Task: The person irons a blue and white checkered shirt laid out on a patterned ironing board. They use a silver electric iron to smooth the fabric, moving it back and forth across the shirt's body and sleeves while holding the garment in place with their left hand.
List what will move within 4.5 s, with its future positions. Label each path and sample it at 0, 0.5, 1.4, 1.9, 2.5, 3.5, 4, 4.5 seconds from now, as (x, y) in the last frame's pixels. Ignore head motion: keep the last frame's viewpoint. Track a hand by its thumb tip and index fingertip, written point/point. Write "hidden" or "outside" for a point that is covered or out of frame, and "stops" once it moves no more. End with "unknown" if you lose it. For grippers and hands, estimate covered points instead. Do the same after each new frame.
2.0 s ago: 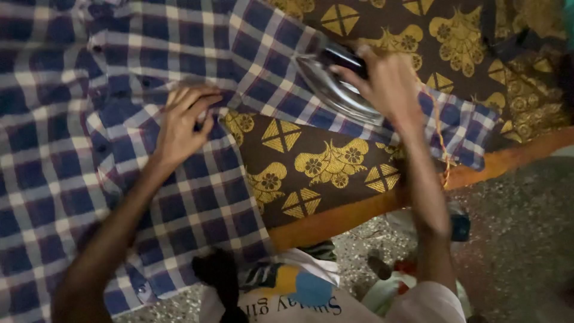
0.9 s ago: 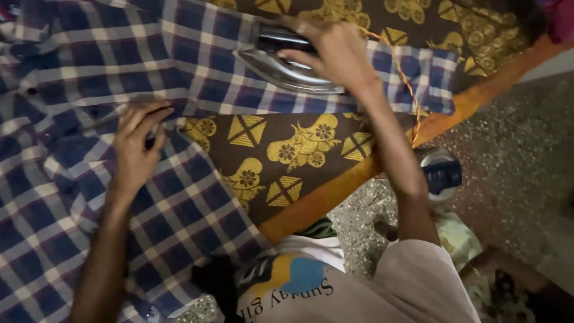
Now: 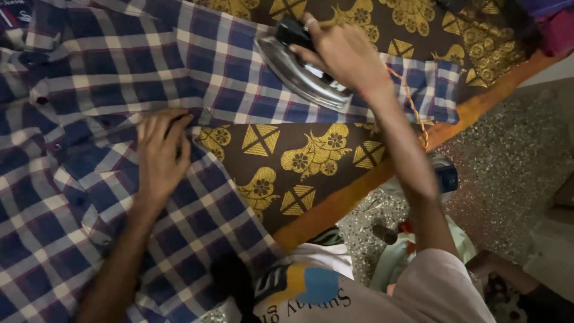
silver electric iron with black handle: (302, 65) (208, 40) (322, 85) (284, 75) (156, 50) (323, 89) (230, 47) (199, 42)
right hand: (295, 48)/(308, 25) (174, 10)/outside (318, 81)/(327, 53) (272, 65)/(282, 34) (113, 31)/outside (320, 73)/(331, 57) (214, 21)/(232, 5) (176, 17)/outside

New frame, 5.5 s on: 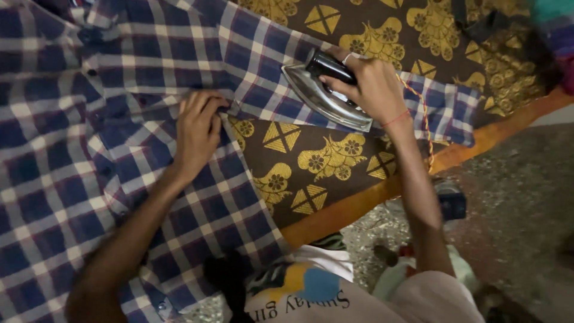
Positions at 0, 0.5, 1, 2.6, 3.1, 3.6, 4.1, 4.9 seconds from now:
silver electric iron with black handle: (326, 91) (281, 67) (234, 48) (232, 39) (268, 64) (308, 92) (255, 61) (311, 89)
right hand: (325, 79)/(334, 56) (272, 48)/(282, 33) (214, 28)/(228, 0) (209, 7)/outside (257, 47)/(267, 19) (304, 75)/(310, 50) (242, 46)/(243, 12) (307, 76)/(315, 46)

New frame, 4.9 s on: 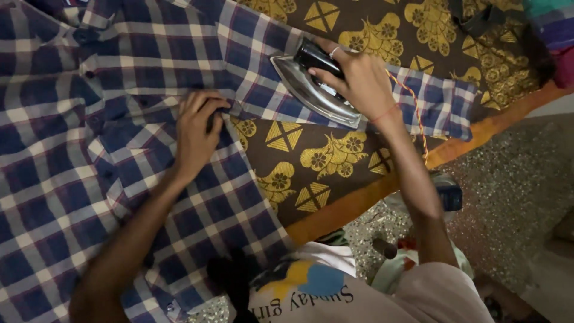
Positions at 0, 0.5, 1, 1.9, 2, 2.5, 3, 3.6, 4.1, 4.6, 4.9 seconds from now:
silver electric iron with black handle: (316, 83) (279, 48) (239, 25) (324, 84) (317, 78) (257, 53) (274, 62) (289, 67) (233, 30) (228, 25) (263, 57)
right hand: (312, 70)/(319, 39) (269, 22)/outside outside (319, 68)/(321, 39) (313, 63)/(317, 41) (239, 36)/(239, 0) (262, 43)/(272, 9) (279, 43)/(289, 16) outside outside (254, 39)/(261, 18)

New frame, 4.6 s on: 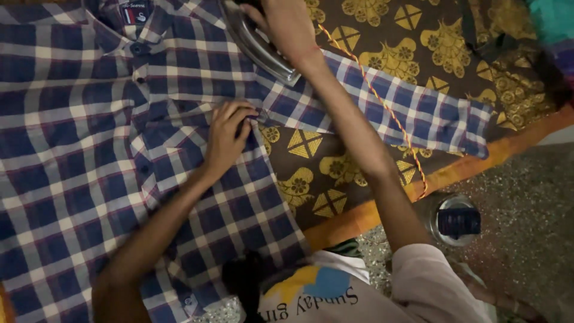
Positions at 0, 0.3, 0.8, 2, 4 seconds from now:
silver electric iron with black handle: (259, 39) (289, 68) (353, 102) (254, 60) hidden
right hand: (244, 8)/outside (281, 52)/(289, 34) (356, 94)/(358, 65) (238, 53)/(231, 13) unknown

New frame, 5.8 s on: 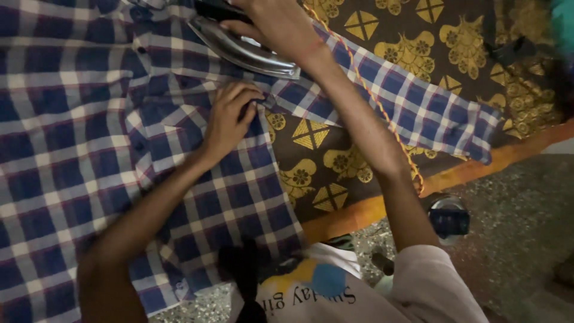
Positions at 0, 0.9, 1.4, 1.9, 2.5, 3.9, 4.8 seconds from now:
silver electric iron with black handle: (242, 39) (316, 67) (289, 51) (263, 37) (275, 47) (255, 55) (296, 85)
left hand: (254, 105)/(259, 97) (247, 103)/(252, 97) (247, 103)/(251, 96) (246, 103)/(253, 97) (246, 104)/(248, 94) (252, 105)/(251, 85) (249, 116)/(254, 92)
right hand: (225, 26)/(229, 0) (312, 45)/(325, 24) unknown

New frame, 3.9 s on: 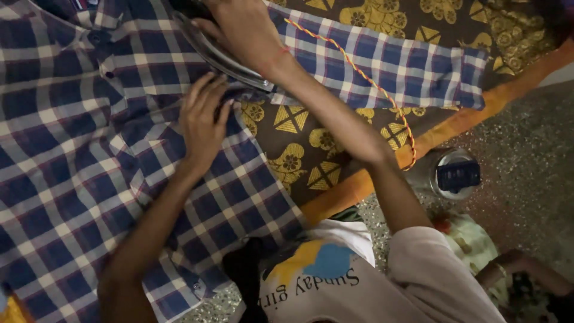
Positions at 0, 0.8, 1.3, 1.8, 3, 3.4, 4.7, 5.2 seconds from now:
silver electric iron with black handle: (222, 48) (269, 71) (260, 56) (249, 39) (199, 24) (216, 32) hidden hidden
left hand: (229, 100)/(223, 79) (230, 111)/(229, 86) (231, 111)/(230, 86) (228, 109)/(228, 86) (230, 105)/(228, 83) (232, 107)/(230, 86) (236, 106)/(232, 86) (238, 102)/(236, 83)
right hand: (198, 23)/outside (258, 47)/(263, 10) unknown

